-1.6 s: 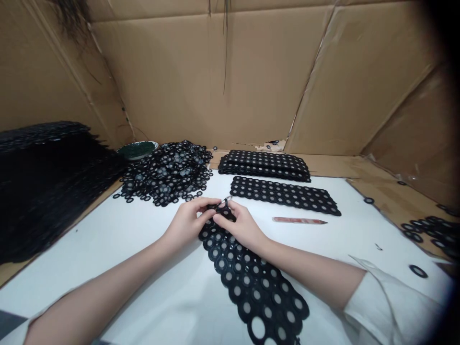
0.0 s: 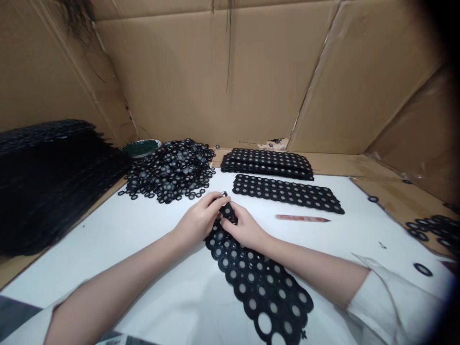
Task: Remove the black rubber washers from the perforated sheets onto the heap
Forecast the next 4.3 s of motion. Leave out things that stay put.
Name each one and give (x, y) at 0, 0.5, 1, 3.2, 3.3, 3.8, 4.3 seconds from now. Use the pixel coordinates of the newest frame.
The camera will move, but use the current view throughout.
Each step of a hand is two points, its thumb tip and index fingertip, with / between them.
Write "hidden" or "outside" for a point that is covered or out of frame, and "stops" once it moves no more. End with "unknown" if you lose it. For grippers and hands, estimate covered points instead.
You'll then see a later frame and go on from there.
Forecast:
left hand: (217, 212)/(232, 202) (222, 210)/(233, 206) (206, 193)/(212, 194) (216, 204)/(216, 199) (221, 216)/(222, 210) unknown
right hand: (221, 218)/(216, 209) (221, 216)/(220, 223) (223, 215)/(224, 226) (225, 212)/(224, 212) (226, 211)/(225, 213) (230, 211)/(230, 213) (225, 212)/(231, 214)

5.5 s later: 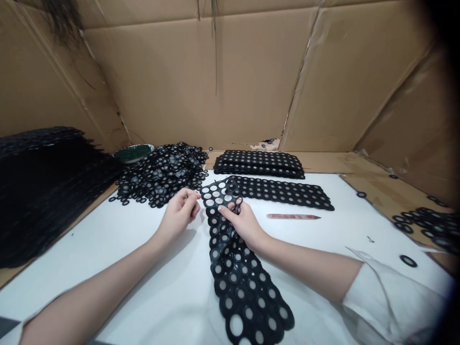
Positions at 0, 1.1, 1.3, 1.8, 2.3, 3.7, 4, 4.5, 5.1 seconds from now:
black perforated rubber washer sheet: (240, 266) (231, 275) (231, 274) (230, 273) (212, 270) (211, 273) stops
left hand: (199, 197)/(204, 203) (181, 191)/(188, 192) (204, 206)/(203, 215) (209, 211)/(207, 223) (203, 210)/(208, 207) (208, 217)/(217, 213) (212, 223)/(221, 216) (217, 221)/(218, 210) (216, 222)/(218, 213)
right hand: (222, 207)/(229, 212) (225, 205)/(226, 214) (225, 204)/(224, 210) (216, 215)/(217, 213) (217, 212)/(220, 216) (216, 220)/(217, 215) (218, 216)/(217, 220) (220, 220)/(212, 223) (220, 217)/(217, 230)

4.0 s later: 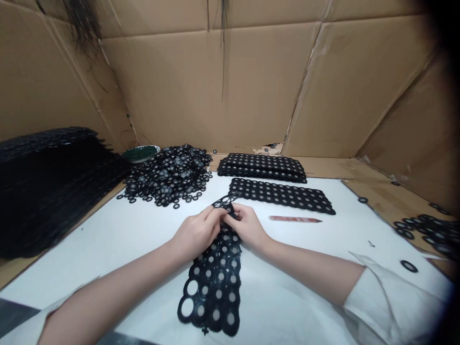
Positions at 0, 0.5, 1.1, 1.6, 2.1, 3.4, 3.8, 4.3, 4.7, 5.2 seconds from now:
left hand: (217, 221)/(225, 215) (221, 220)/(222, 209) (220, 221)/(222, 213) (218, 219)/(218, 219) (209, 207)/(210, 216) (227, 229)/(231, 222) (228, 235)/(235, 226) (229, 238)/(234, 232) (230, 237)/(228, 236) (230, 236)/(227, 237)
right hand: (223, 215)/(221, 218) (224, 219)/(216, 222) (224, 216)/(221, 228) (226, 208)/(227, 227) (224, 209)/(218, 231) (228, 210)/(229, 229) (227, 208)/(229, 227) (230, 207)/(228, 224) (228, 209)/(228, 226) (229, 210)/(228, 227)

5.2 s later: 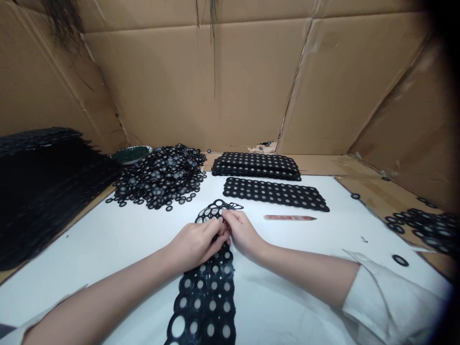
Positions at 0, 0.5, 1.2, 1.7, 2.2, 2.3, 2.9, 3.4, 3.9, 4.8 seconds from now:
left hand: (223, 238)/(221, 238) (223, 238)/(221, 239) (224, 236)/(221, 238) (223, 236)/(220, 238) (223, 237)/(221, 238) (223, 238)/(221, 239) (223, 237)/(221, 238) (225, 241)/(220, 237) (223, 235)/(222, 231) (223, 254)/(239, 245)
right hand: (222, 210)/(222, 228) (221, 209)/(222, 231) (219, 210)/(221, 231) (219, 210)/(221, 232) (220, 210)/(221, 232) (219, 210)/(221, 232) (219, 210)/(221, 232) (219, 210)/(220, 231) (224, 207)/(223, 226) (227, 202)/(220, 216)

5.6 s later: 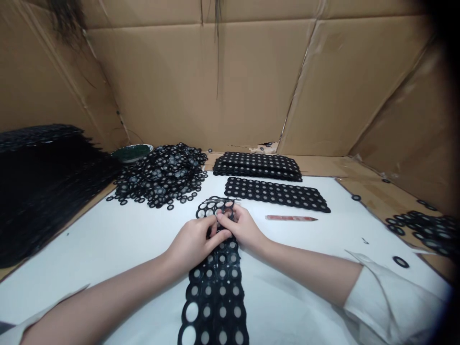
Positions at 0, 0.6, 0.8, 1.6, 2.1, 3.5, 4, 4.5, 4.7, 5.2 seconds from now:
black perforated rubber washer sheet: (216, 272) (215, 265) (216, 251) (217, 251) (215, 251) (218, 241) stops
left hand: (229, 230)/(214, 238) (205, 210)/(204, 225) (191, 196)/(195, 209) (208, 211)/(205, 224) (212, 208)/(207, 224) (212, 213)/(211, 227) (217, 215)/(211, 225) (217, 216)/(211, 223) (215, 215)/(211, 221) (215, 213)/(212, 225)
right hand: (219, 213)/(220, 214) (228, 205)/(228, 209) (231, 201)/(230, 207) (228, 204)/(223, 208) (226, 207)/(218, 207) (228, 211)/(223, 210) (227, 210)/(223, 209) (229, 207)/(226, 208) (228, 206)/(227, 207) (233, 202)/(233, 203)

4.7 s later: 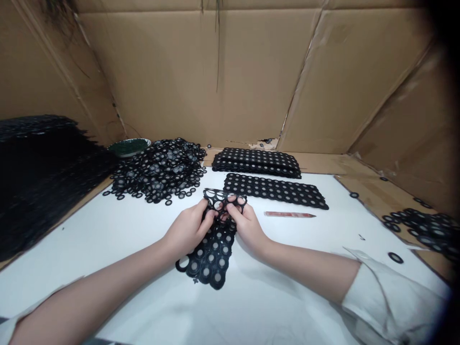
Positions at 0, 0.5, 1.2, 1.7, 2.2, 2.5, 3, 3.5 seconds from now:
black perforated rubber washer sheet: (216, 238) (217, 238) (217, 236) (218, 235) (218, 235) (212, 231) (218, 226) (216, 222)
left hand: (213, 211)/(210, 218) (213, 210)/(210, 222) (209, 206)/(208, 218) (211, 211)/(211, 221) (219, 214)/(217, 222) (206, 201)/(206, 215) (215, 210)/(209, 225) (210, 206)/(207, 223)
right hand: (227, 203)/(225, 204) (232, 199)/(232, 200) (233, 198)/(226, 211) (234, 199)/(222, 209) (233, 199)/(224, 206) (238, 194)/(229, 205) (236, 197)/(225, 205) (226, 206)/(224, 216)

